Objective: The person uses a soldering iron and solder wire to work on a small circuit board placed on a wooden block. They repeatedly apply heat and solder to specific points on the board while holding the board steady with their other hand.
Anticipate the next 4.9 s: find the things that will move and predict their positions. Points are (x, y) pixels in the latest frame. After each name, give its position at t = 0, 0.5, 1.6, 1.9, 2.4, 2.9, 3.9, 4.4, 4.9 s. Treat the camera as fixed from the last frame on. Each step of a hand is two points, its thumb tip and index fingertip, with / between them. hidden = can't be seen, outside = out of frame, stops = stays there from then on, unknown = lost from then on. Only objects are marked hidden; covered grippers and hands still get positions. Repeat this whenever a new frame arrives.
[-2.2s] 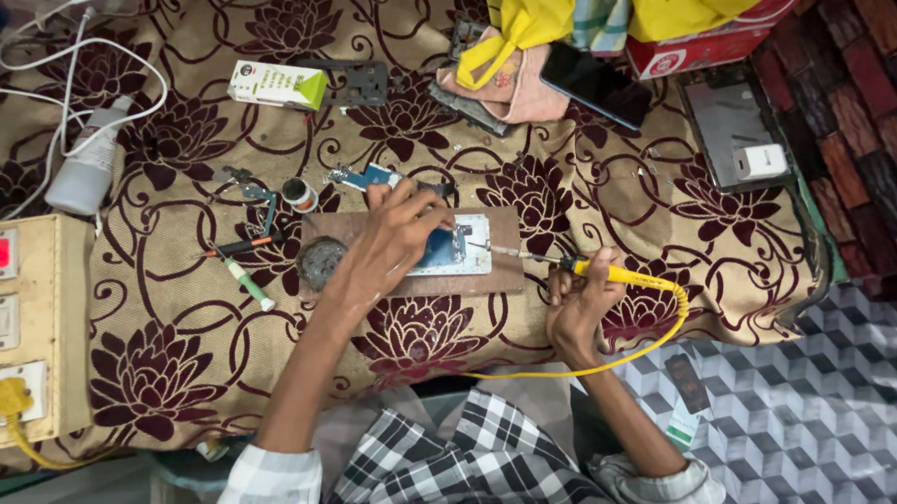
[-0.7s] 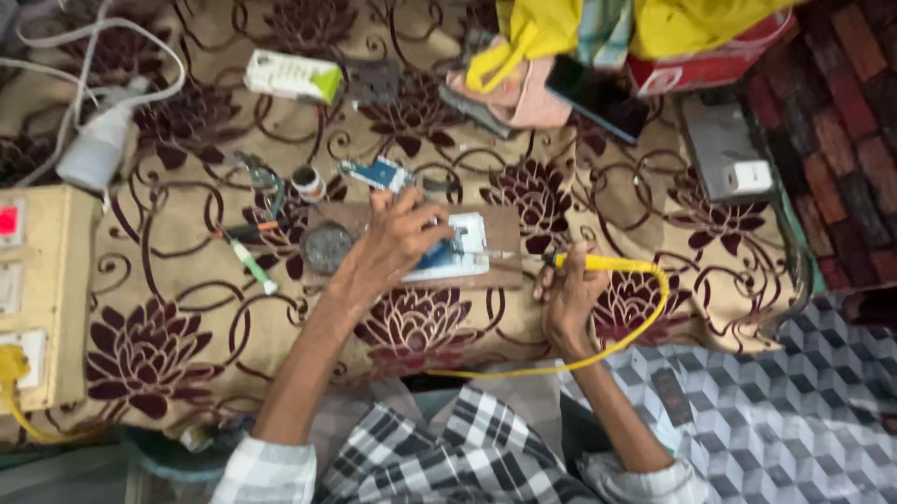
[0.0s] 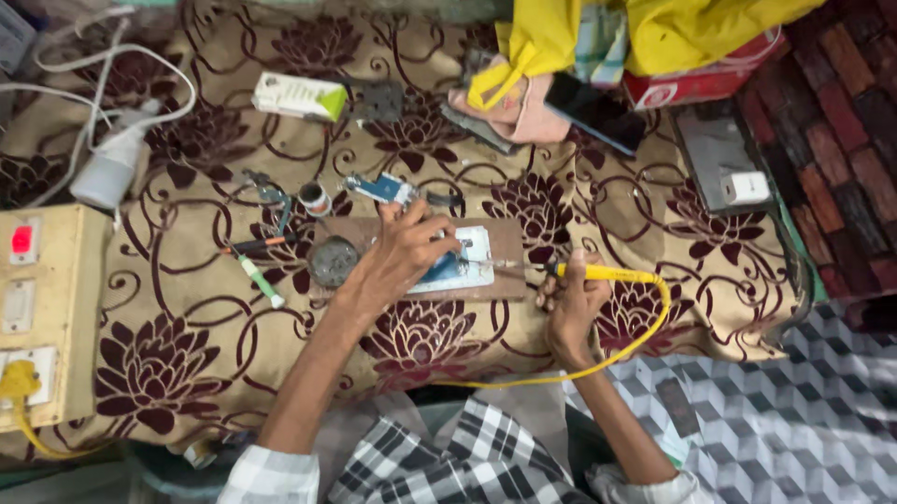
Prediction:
yellow soldering iron: (566, 270) (566, 267) (573, 271) (580, 277) (572, 278) (581, 274) (585, 274) (577, 271) (567, 268)
left hand: (440, 249)/(453, 248) (438, 238)/(451, 236) (366, 273)/(369, 264) (362, 272)/(366, 262) (624, 383)/(629, 386) (792, 486)/(805, 470) (785, 491)/(790, 479) (485, 321)/(486, 316) (373, 270)/(373, 257)
right hand: (581, 250)/(570, 270) (581, 249)/(572, 272) (590, 253)/(585, 273) (594, 259)/(585, 279) (584, 260)/(583, 275) (598, 256)/(590, 272) (604, 253)/(594, 272) (594, 254)/(586, 273) (582, 251)/(581, 272)

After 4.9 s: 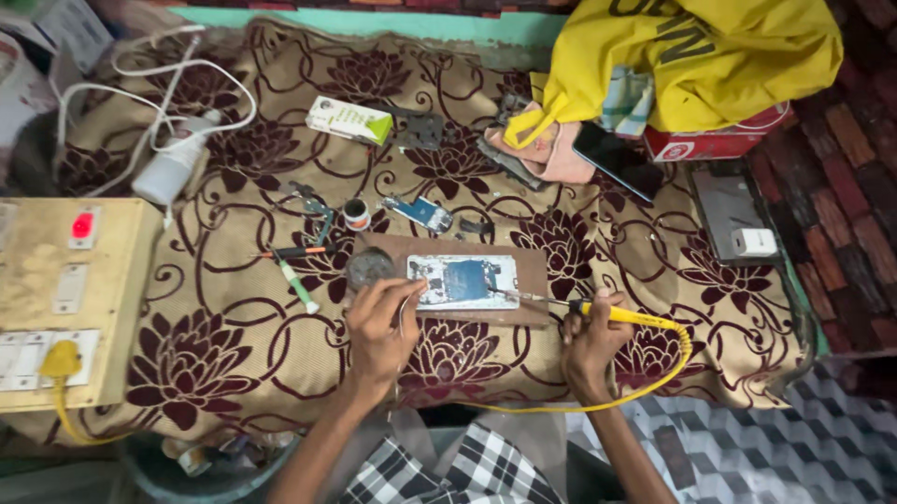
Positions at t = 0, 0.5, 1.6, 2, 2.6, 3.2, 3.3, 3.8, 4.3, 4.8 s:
thin solder wire: (402, 319) (396, 329) (411, 372) (416, 388) (416, 389) (422, 387) (420, 392) (418, 392) (404, 349) hidden
left hand: (418, 292)/(420, 281) (414, 297)/(421, 288) (417, 296)/(423, 287) (431, 322)/(446, 304) (434, 313)/(443, 297) (429, 322)/(441, 301) (438, 319)/(443, 302) (439, 318)/(443, 305) (422, 300)/(424, 295) (331, 324)/(346, 304)
right hand: (606, 293)/(603, 313) (608, 297)/(605, 314) (625, 299)/(608, 312) (612, 297)/(605, 315) stops

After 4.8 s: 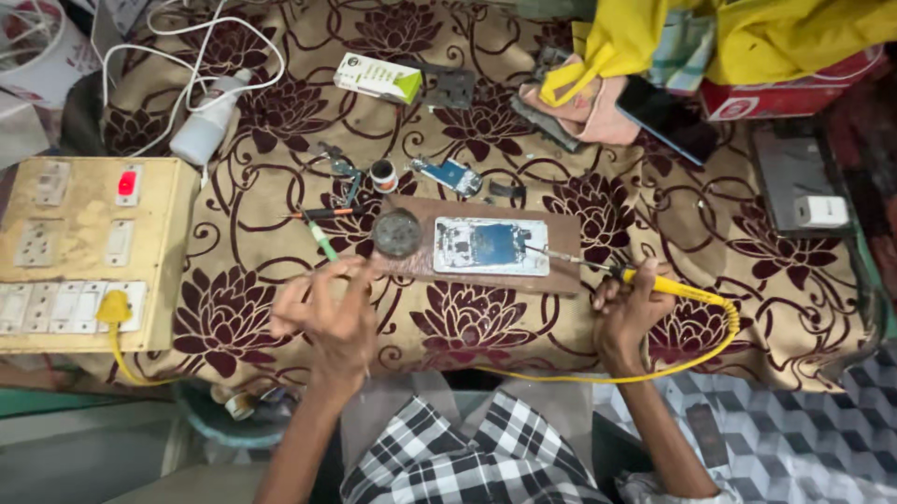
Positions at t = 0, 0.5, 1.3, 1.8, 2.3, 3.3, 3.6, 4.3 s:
green and white screwdriver: (322, 241) (322, 241) (325, 239) (282, 192) (292, 224) (427, 233) (418, 241) (417, 241)
left hand: (359, 277)/(374, 257) (268, 243)/(294, 185) (305, 250)/(332, 235) (273, 228)/(275, 180) (286, 243)/(279, 218) (425, 234)/(405, 193) (417, 243)/(389, 198) (416, 241)/(383, 198)

